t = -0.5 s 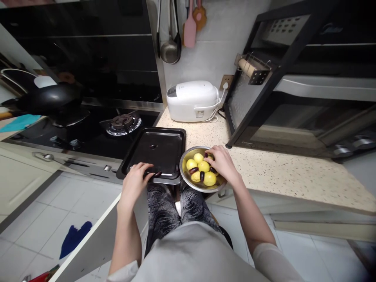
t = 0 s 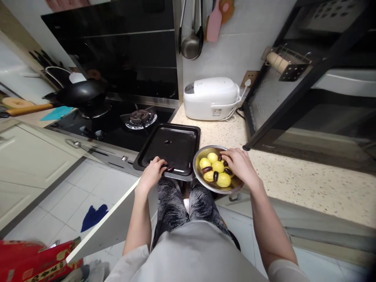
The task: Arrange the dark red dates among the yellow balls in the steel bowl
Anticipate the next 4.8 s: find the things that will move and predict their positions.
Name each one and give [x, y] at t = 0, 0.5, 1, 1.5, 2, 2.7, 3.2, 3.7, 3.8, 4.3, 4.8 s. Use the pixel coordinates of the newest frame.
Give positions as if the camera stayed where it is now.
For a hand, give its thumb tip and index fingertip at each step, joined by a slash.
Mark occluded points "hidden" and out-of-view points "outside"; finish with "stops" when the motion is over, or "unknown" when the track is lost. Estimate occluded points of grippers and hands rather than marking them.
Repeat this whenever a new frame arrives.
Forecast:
dark red date: [169, 168] [170, 168] [171, 167] [174, 159] [186, 161] [203, 157] [207, 157] [207, 158] [206, 157] [208, 160] [210, 164]
dark red date: [167, 142] [167, 142] [167, 142] [167, 142] [167, 142] [167, 142] [167, 142] [167, 142] [167, 142] [167, 142] [178, 144]
left hand: [165, 166]/[168, 167] [170, 167]/[173, 165] [174, 170]/[175, 169] [176, 161]/[176, 161] [187, 163]/[188, 162] [210, 158]/[211, 156] [209, 159]/[212, 158] [213, 159]/[208, 159] [213, 161]/[209, 158] [213, 162]/[209, 161] [175, 145]/[180, 142]
right hand: [224, 155]/[219, 155] [214, 158]/[208, 157] [226, 154]/[221, 154] [223, 157]/[219, 155] [225, 159]/[221, 159] [229, 160]/[225, 162] [233, 165]/[229, 167] [235, 167]/[232, 168] stops

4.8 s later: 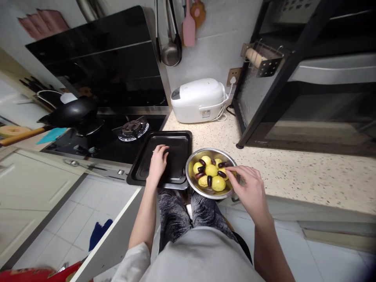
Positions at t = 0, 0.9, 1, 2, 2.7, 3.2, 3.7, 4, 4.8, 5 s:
dark red date: [222, 174] [222, 174] [222, 174] [222, 174] [221, 174] [221, 174] [220, 174] [221, 173] [219, 166] [219, 165]
dark red date: [170, 152] [196, 153] [203, 156] [211, 162] [211, 162] hidden hidden hidden hidden hidden
left hand: [167, 153]/[171, 149] [193, 155]/[199, 154] [200, 158]/[207, 157] [191, 171]/[198, 163] [204, 183]/[214, 158] [201, 175]/[214, 163] [203, 169]/[212, 164] [204, 168]/[212, 163] [202, 166]/[206, 163] [200, 165]/[206, 161]
right hand: [227, 172]/[225, 172] [229, 173]/[226, 174] [230, 173]/[227, 175] [233, 175]/[230, 177] [225, 176]/[215, 165] [225, 177]/[215, 164] [223, 178]/[207, 162] [224, 179]/[207, 161] [222, 171]/[212, 166] [221, 169]/[212, 166]

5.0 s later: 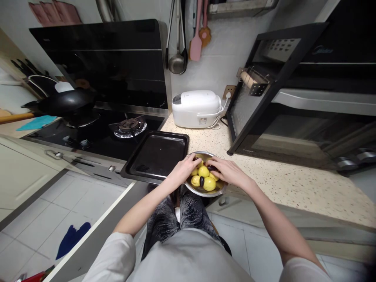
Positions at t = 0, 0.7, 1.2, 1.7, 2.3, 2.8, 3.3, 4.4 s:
dark red date: [201, 181] [201, 181] [201, 181] [201, 181] [206, 178] [166, 161] hidden [164, 165]
dark red date: [211, 168] [208, 157] [151, 164] hidden hidden hidden hidden hidden
left hand: [195, 166]/[200, 163] [143, 160]/[144, 155] [142, 166]/[144, 163] [164, 168]/[167, 161] [174, 171]/[181, 164] [154, 169]/[159, 163] [164, 172]/[171, 163] [207, 185]/[203, 162]
right hand: [213, 171]/[205, 168] [207, 161]/[204, 161] [155, 167]/[150, 168] [174, 160]/[172, 160] [205, 181]/[205, 179] [167, 164]/[169, 159] [186, 166]/[182, 162] [206, 164]/[208, 157]

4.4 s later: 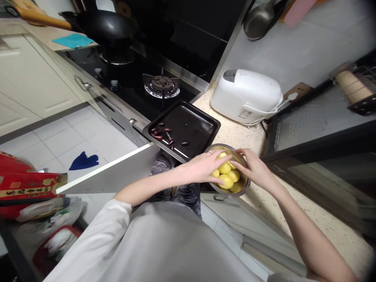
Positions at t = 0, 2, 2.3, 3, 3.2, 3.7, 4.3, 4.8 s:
steel bowl: [227, 170] hidden [206, 110] [230, 171] [229, 170] [233, 171] stops
yellow ball: hidden hidden hidden hidden [195, 138] [228, 159] [232, 170] [233, 169]
yellow ball: [226, 182] [226, 182] [226, 182] [226, 182] [226, 182] [209, 169] [192, 156] [195, 149]

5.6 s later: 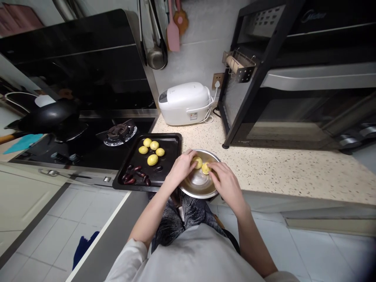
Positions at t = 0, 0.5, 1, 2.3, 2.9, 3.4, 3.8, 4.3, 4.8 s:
yellow ball: [153, 160] [153, 160] [155, 159] [185, 172] stops
yellow ball: [160, 152] [160, 152] [160, 152] [162, 152] [163, 157] [201, 180] stops
left hand: [196, 162]/[200, 159] [177, 158]/[182, 154] [159, 162]/[158, 153] [161, 159]/[166, 148] [166, 160]/[167, 153] [199, 182]/[207, 179] [201, 179]/[208, 179] [160, 153]/[163, 142] [161, 154]/[162, 145]
right hand: [211, 171]/[203, 167] [203, 173]/[194, 165] [202, 173]/[194, 166] [195, 183]/[186, 178] [203, 180]/[193, 175] [215, 173]/[210, 171] [209, 179]/[207, 182] [207, 181]/[202, 183] [207, 183]/[201, 183]

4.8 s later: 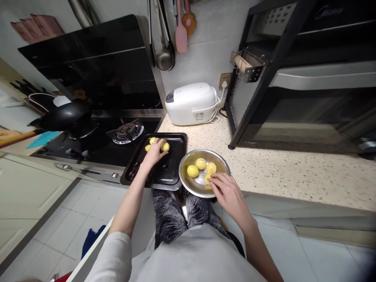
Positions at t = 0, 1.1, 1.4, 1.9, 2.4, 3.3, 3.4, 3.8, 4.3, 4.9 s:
yellow ball: [209, 179] [211, 180] [210, 180] [211, 180] [211, 180] [216, 176] stops
yellow ball: [165, 146] [200, 182] [199, 182] [211, 182] stops
yellow ball: [148, 147] [148, 147] [148, 147] [151, 147] [153, 148] hidden hidden hidden [200, 183] [199, 182]
left hand: [167, 153]/[167, 144] [200, 191]/[203, 178] [201, 188]/[203, 176] [152, 151]/[152, 142] [155, 152]/[154, 146] [210, 186]/[216, 174] [210, 187]/[217, 175] [214, 189]/[221, 179] [204, 180]/[207, 172] [157, 147]/[159, 139]
right hand: [212, 182]/[206, 182] [214, 180]/[210, 182] [214, 180]/[211, 182] [213, 180]/[210, 179] [215, 179]/[211, 176] [219, 179]/[213, 173] [220, 177]/[215, 171] [224, 175]/[216, 169] [221, 174]/[216, 169] [221, 175]/[219, 172]

